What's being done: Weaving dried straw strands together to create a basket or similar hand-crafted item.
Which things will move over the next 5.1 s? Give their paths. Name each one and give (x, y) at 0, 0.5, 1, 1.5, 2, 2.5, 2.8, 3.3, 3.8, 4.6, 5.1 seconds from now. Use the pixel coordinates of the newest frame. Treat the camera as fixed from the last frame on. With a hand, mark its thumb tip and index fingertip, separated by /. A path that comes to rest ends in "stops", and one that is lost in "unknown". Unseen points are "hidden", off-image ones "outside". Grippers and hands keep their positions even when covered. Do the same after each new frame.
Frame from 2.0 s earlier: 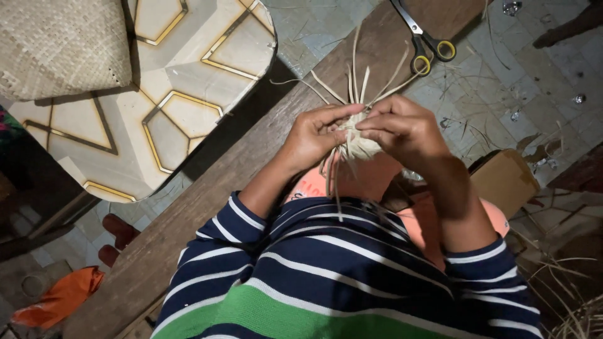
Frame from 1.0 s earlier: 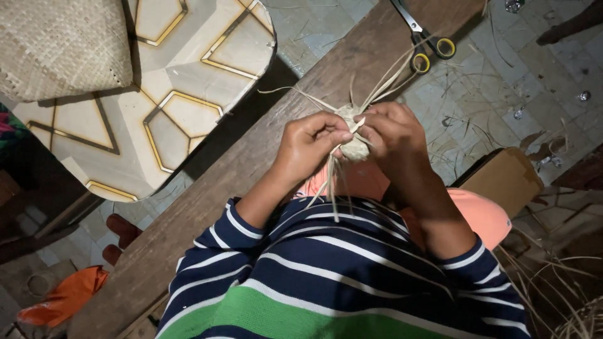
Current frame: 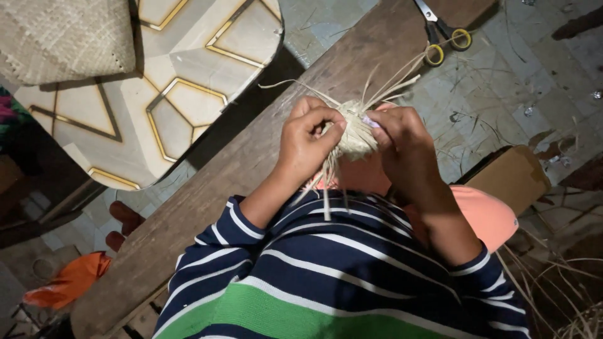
small woven straw basket: (355, 129) (352, 133) (349, 136) (351, 134) (356, 134) (362, 125) (363, 127) (371, 134) (371, 138) (385, 133) (385, 129)
left hand: (342, 125)/(340, 121) (339, 134)/(338, 130) (341, 133)/(339, 131) (344, 134)/(341, 130) (351, 133)/(347, 127) (359, 132)/(338, 108) (355, 132)/(339, 107) (363, 141)/(358, 116) (369, 145)/(364, 114) (362, 131)/(362, 117) (360, 132)/(363, 122)
right hand: (369, 126)/(366, 112) (361, 143)/(360, 121) (362, 136)/(357, 123) (365, 136)/(360, 124) (365, 140)/(364, 128) (361, 141)/(367, 133) (366, 137)/(376, 134) (372, 136)/(374, 131) (370, 135)/(383, 137) (438, 120)/(413, 117) (460, 119)/(439, 102)

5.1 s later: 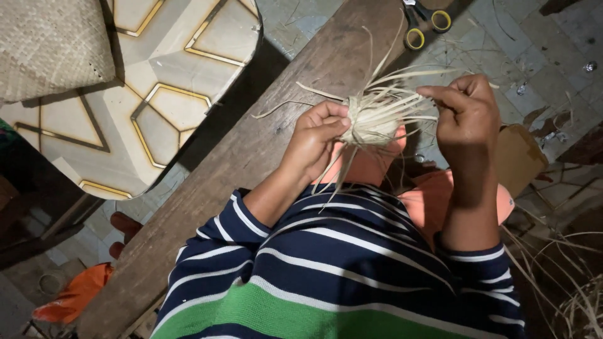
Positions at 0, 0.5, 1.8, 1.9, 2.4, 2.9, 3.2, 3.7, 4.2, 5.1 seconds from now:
small woven straw basket: (371, 121) (379, 116) (381, 114) (381, 114) (375, 118) (375, 118) (372, 113) (370, 118) (371, 133) (363, 125)
left hand: (346, 125)/(348, 115) (355, 126)/(359, 108) (359, 122)/(360, 109) (357, 120)/(358, 110) (348, 113)/(353, 105) (352, 119)/(353, 105) (350, 120)/(353, 102) (355, 124)/(357, 95) (360, 128)/(365, 113) (355, 129)/(362, 108)
right hand: (445, 104)/(423, 88) (447, 104)/(425, 88) (453, 106)/(436, 93) (450, 107)/(435, 94) (446, 110)/(434, 100) (452, 115)/(443, 103) (572, 109)/(575, 113) (380, 117)/(380, 114) (379, 106)/(378, 102) (377, 121)/(380, 119)

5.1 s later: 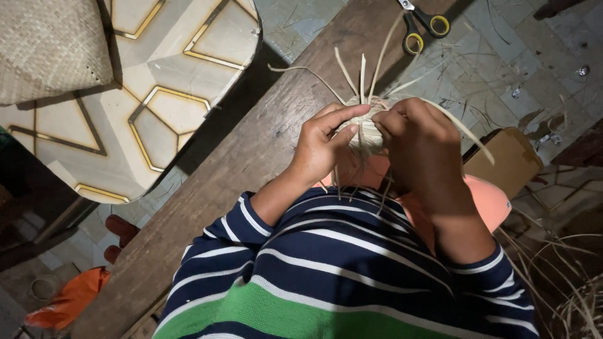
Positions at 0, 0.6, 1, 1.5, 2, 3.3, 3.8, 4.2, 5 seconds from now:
small woven straw basket: (366, 127) (354, 128) (369, 143) (371, 131) (349, 119) (343, 122) (343, 122) (344, 125) (351, 143)
left hand: (357, 131)/(365, 110) (350, 131)/(355, 110) (373, 136)/(380, 130) (378, 127)/(375, 116) (345, 121)/(341, 109) (334, 126)/(331, 119) (336, 122)/(334, 115) (340, 126)/(329, 112) (349, 126)/(328, 111)
right hand: (379, 123)/(382, 121) (356, 121)/(358, 116) (381, 126)/(382, 123) (383, 113)/(389, 113) (352, 105)/(357, 102) (351, 124)/(355, 115) (352, 126)/(353, 115) (351, 128)/(351, 117) (367, 127)/(359, 128)

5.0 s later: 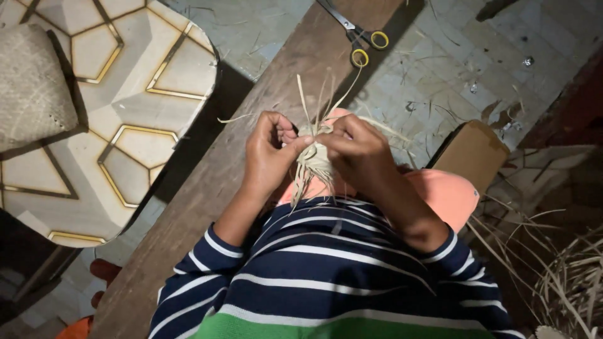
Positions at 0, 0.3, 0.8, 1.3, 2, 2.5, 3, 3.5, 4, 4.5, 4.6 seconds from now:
small woven straw basket: (316, 156) (318, 143) (317, 134) (302, 126) (319, 132) (321, 138) (311, 132) (315, 133) (315, 134) (314, 139) (314, 140)
left hand: (312, 140)/(291, 129) (302, 136)/(308, 129) (299, 137)/(302, 121) (282, 130)/(285, 116) (315, 146)/(312, 132) (319, 153)/(319, 139) (313, 148)/(312, 137) (310, 147)/(308, 137) (305, 145)/(304, 130) stops
right hand: (327, 139)/(320, 141) (336, 133)/(322, 134) (335, 122)/(326, 122) (420, 107)/(412, 97) (326, 136)/(331, 130) (333, 145)/(345, 148) (328, 151)/(326, 142) (337, 144)/(347, 150) (337, 172)/(331, 154) (328, 147)/(319, 145) (327, 144)/(317, 144)

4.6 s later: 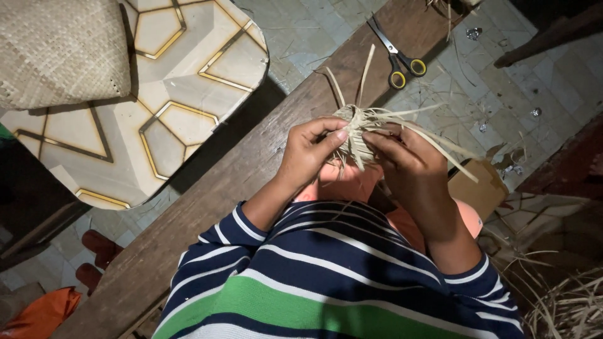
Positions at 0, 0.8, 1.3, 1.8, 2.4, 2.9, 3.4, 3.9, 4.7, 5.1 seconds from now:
small woven straw basket: (356, 133) (355, 138) (393, 149) (347, 125) (338, 131) (343, 126) (342, 126) (342, 130) stops
left hand: (344, 138)/(347, 128) (344, 137)/(347, 128) (383, 153)/(389, 144) (340, 129)/(344, 115) (333, 133)/(323, 122) (337, 134)/(339, 129) (335, 135)/(334, 128) stops
right hand: (370, 138)/(361, 135) (362, 137)/(358, 136) (410, 169)/(404, 155) (363, 127)/(361, 123) (352, 123)/(347, 123) (358, 119)/(353, 118) (356, 124)/(351, 126) (358, 134)/(352, 129) stops

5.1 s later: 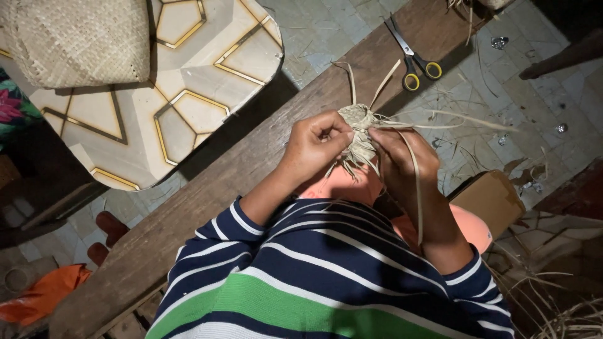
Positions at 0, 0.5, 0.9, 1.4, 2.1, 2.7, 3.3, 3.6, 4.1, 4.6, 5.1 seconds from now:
small woven straw basket: (358, 133) (360, 131) (358, 139) (363, 139) (366, 137) (370, 140) (374, 139) (373, 143) (368, 146) (367, 146) (365, 140)
left hand: (348, 136)/(350, 131) (350, 136)/(346, 117) (350, 132)/(351, 119) (352, 131)/(359, 130) (351, 132)/(358, 129) (357, 142)/(359, 131) (365, 143)/(364, 128) (361, 144)/(361, 130) (363, 149)/(365, 135) (359, 143)/(360, 129) (365, 149)/(366, 138)
right hand: (373, 132)/(368, 130) (370, 141)/(366, 134) (371, 139)/(370, 133) (377, 142)/(373, 134) (412, 138)/(401, 136) (438, 148)/(437, 136) (411, 146)/(408, 141) (394, 146)/(390, 141) (390, 145)/(383, 149) (376, 146)/(378, 143) (378, 138)/(379, 132)

